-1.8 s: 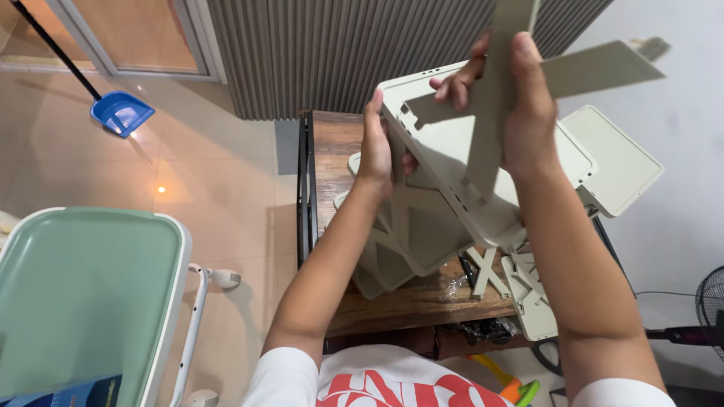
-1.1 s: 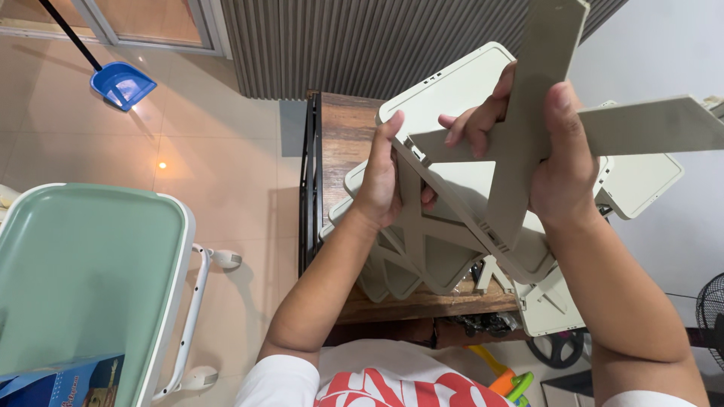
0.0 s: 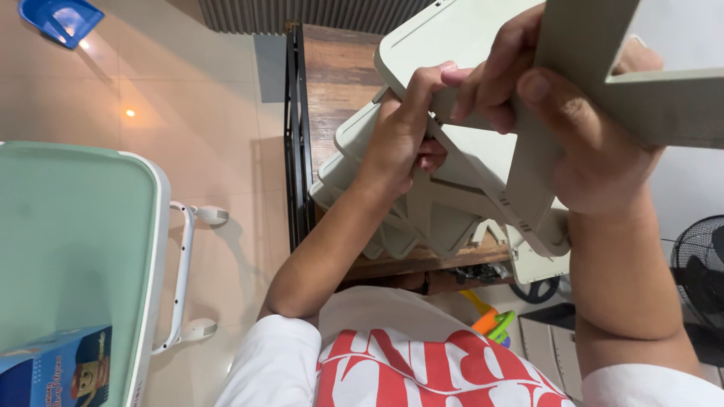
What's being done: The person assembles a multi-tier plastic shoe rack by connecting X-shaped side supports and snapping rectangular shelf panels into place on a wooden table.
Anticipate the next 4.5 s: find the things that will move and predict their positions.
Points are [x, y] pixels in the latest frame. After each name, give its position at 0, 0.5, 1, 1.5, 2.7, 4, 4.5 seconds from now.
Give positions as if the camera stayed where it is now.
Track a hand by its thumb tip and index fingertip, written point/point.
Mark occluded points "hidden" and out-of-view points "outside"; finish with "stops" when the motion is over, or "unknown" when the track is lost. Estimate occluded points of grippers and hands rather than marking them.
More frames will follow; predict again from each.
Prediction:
large multi-tier plastic rack: [464, 141] [479, 143] [482, 146] [479, 131] [486, 131] [465, 118] [464, 107]
X-shaped plastic side support: [571, 96] [588, 58] [581, 118] [631, 121] [650, 212] [589, 147] [610, 138]
left hand: [438, 59]/[456, 101] [433, 55]/[462, 87] [446, 55]/[449, 103] [436, 99]/[455, 120] [495, 216]/[493, 203] [473, 167]/[488, 197] [456, 156]/[492, 186]
right hand: [543, 79]/[517, 61] [568, 39]/[518, 57] [572, 104]/[521, 83] [603, 131]/[537, 105] [628, 204]/[623, 197] [698, 144]/[630, 118] outside

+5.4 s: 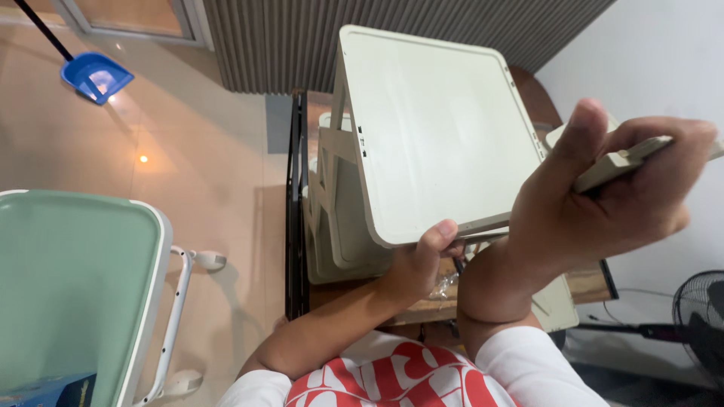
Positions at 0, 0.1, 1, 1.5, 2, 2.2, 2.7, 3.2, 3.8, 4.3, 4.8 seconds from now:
large multi-tier plastic rack: [424, 153] [425, 158] [412, 152] [418, 148] [401, 150] [404, 145] [397, 141] [395, 137] [426, 163] [379, 158] [395, 138]
X-shaped plastic side support: [588, 179] [582, 188] [504, 187] [505, 169] [486, 173] [496, 175] [503, 171] [467, 155] [505, 73] [604, 132] [624, 116]
X-shaped plastic side support: [483, 267] [483, 267] [483, 267] [483, 267] [483, 267] [483, 267] [483, 267] [483, 267] [483, 267] [483, 267] [503, 257]
left hand: [446, 222]/[455, 242] [448, 231]/[464, 247] [413, 199]/[432, 228] [418, 246]/[376, 219] [471, 236]/[441, 221] [475, 233]/[444, 219] [473, 219]/[440, 215] [472, 225]/[429, 219] [323, 196]/[342, 153] [333, 166]/[289, 129] [326, 156]/[301, 130]
right hand: [580, 118]/[605, 148] [589, 122]/[602, 153] [635, 187]/[640, 136] [476, 175]/[447, 172] [514, 178]/[458, 181] [519, 174]/[462, 184] [509, 155]/[453, 168] [474, 156]/[445, 171] [621, 188]/[605, 166] [475, 261]/[478, 257] [463, 254]/[490, 240]

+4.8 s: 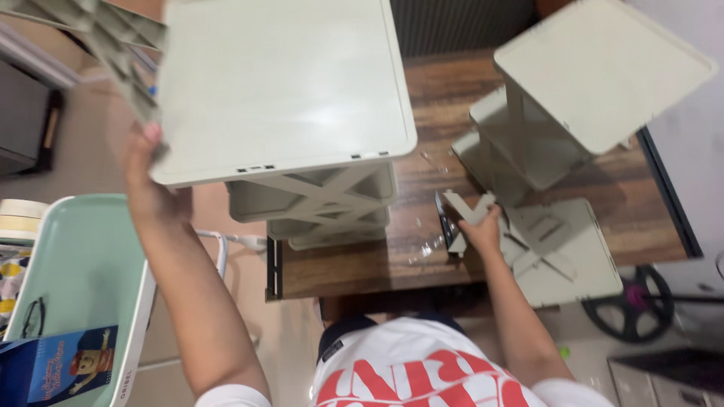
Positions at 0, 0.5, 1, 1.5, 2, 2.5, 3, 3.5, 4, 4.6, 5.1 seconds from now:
large multi-tier plastic rack: [294, 107] [293, 114] [321, 137] [307, 134] [283, 134] [295, 122] [293, 116] [271, 114] [263, 119] [251, 125] [256, 126]
X-shaped plastic side support: [96, 28] outside outside outside outside outside outside outside outside outside outside
X-shaped plastic side support: [472, 217] [493, 168] [507, 61] [363, 14] [310, 11] [126, 69] [144, 101] [162, 108] [106, 119] [77, 131] [122, 131]
left hand: [155, 134]/[157, 116] [216, 144]/[156, 134] [169, 41]/[179, 32] [315, 238]/[316, 232] [310, 212]/[326, 212] [182, 102]/[220, 79] [208, 183]/[264, 148] [216, 166]/[291, 171] [230, 169]/[283, 190] [218, 175]/[269, 181] [193, 173]/[260, 174]
right hand: [459, 220]/[490, 201] [488, 163]/[516, 138] [612, 71]/[551, 14] [473, 50]/outside [427, 61]/outside [295, 70]/outside [287, 90]/[325, 17] [312, 88]/[350, 15] [283, 108]/[336, 20] [279, 122]/[323, 51] [257, 112]/[296, 28]

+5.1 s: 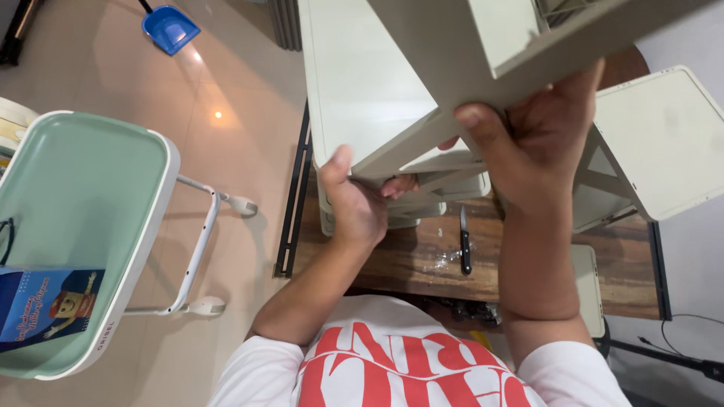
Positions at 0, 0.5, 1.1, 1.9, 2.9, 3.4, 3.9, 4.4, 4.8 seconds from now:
large multi-tier plastic rack: [390, 107] [388, 112] [379, 106] [394, 105] [408, 75] [393, 103] [389, 82] [390, 101] [394, 77]
X-shaped plastic side support: [566, 9] [584, 50] [587, 42] [590, 32] [601, 33] [575, 87] [567, 68] [559, 67] [570, 28]
X-shaped plastic side support: [469, 102] [462, 90] [456, 99] [406, 19] [417, 10] [418, 48] [409, 28] [396, 39] [456, 95]
left hand: [341, 143]/[405, 161] [360, 132]/[401, 150] [356, 141]/[398, 147] [290, 76]/[317, 67] [456, 153]/[412, 141] [462, 160]/[419, 137] [451, 141]/[410, 135] [382, 113]/[323, 31] [375, 145]/[351, 106]
right hand: [466, 103]/[542, 30] [468, 90]/[421, 104] [471, 99]/[430, 121] [374, 17]/[376, 67] [403, 26]/[402, 66] [436, 40]/[436, 77] [401, 21]/[404, 59] [401, 8]/[390, 36] [488, 83]/[452, 94]

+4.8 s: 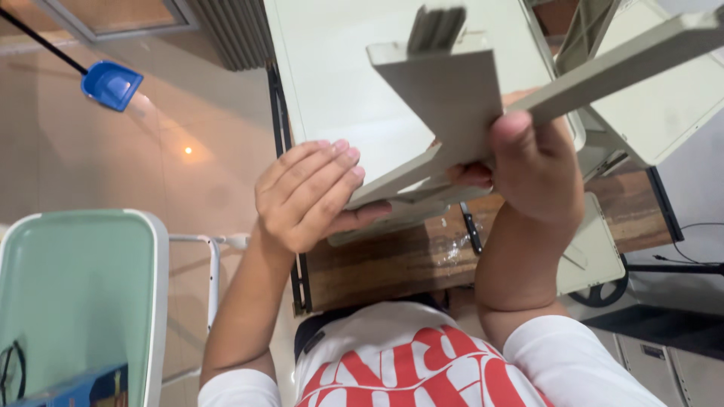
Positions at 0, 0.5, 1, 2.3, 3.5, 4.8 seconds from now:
large multi-tier plastic rack: [390, 113] [403, 76] [398, 116] [391, 135] [449, 173] [389, 94]
X-shaped plastic side support: [590, 28] outside outside outside hidden [560, 17]
X-shaped plastic side support: [475, 133] [516, 135] [494, 135] [597, 218] [448, 92] [226, 76]
left hand: [388, 194]/[356, 166] [366, 257]/[362, 155] [371, 240]/[364, 176] [408, 248]/[406, 255] [402, 175]/[382, 138] [177, 64]/[203, 82]
right hand: [518, 123]/[466, 126] [557, 138]/[487, 156] [525, 137]/[466, 137] [578, 197]/[663, 193] [480, 84]/[444, 88] unknown

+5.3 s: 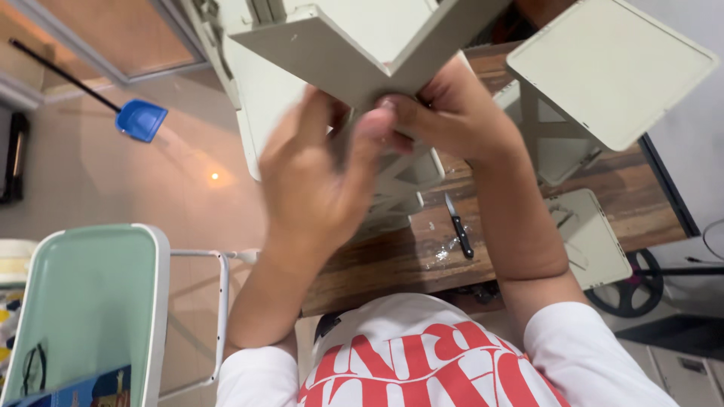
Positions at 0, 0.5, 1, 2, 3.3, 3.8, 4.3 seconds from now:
large multi-tier plastic rack: [328, 124] [354, 128] [309, 132] [325, 138] [336, 163] [327, 154] [314, 139]
X-shaped plastic side support: [385, 88] [378, 109] [177, 182] [199, 60] [207, 8] [219, 7] [219, 17]
X-shaped plastic side support: [209, 28] [231, 92] [212, 52] [411, 33] outside outside outside
X-shaped plastic side support: [563, 232] [563, 232] [563, 232] [541, 227] [393, 119] [375, 141] [392, 139]
left hand: [363, 127]/[342, 107] [376, 126]/[369, 121] [206, 161]/[213, 141] [211, 125]/[196, 70] [263, 181]/[329, 159] [293, 176]/[356, 174] [298, 162]/[353, 188]
right hand: [386, 102]/[378, 111] [378, 126]/[368, 134] [648, 137]/[619, 132] [540, 231]/[580, 212] [337, 155]/outside [322, 101]/[300, 2] [353, 98]/[327, 7]

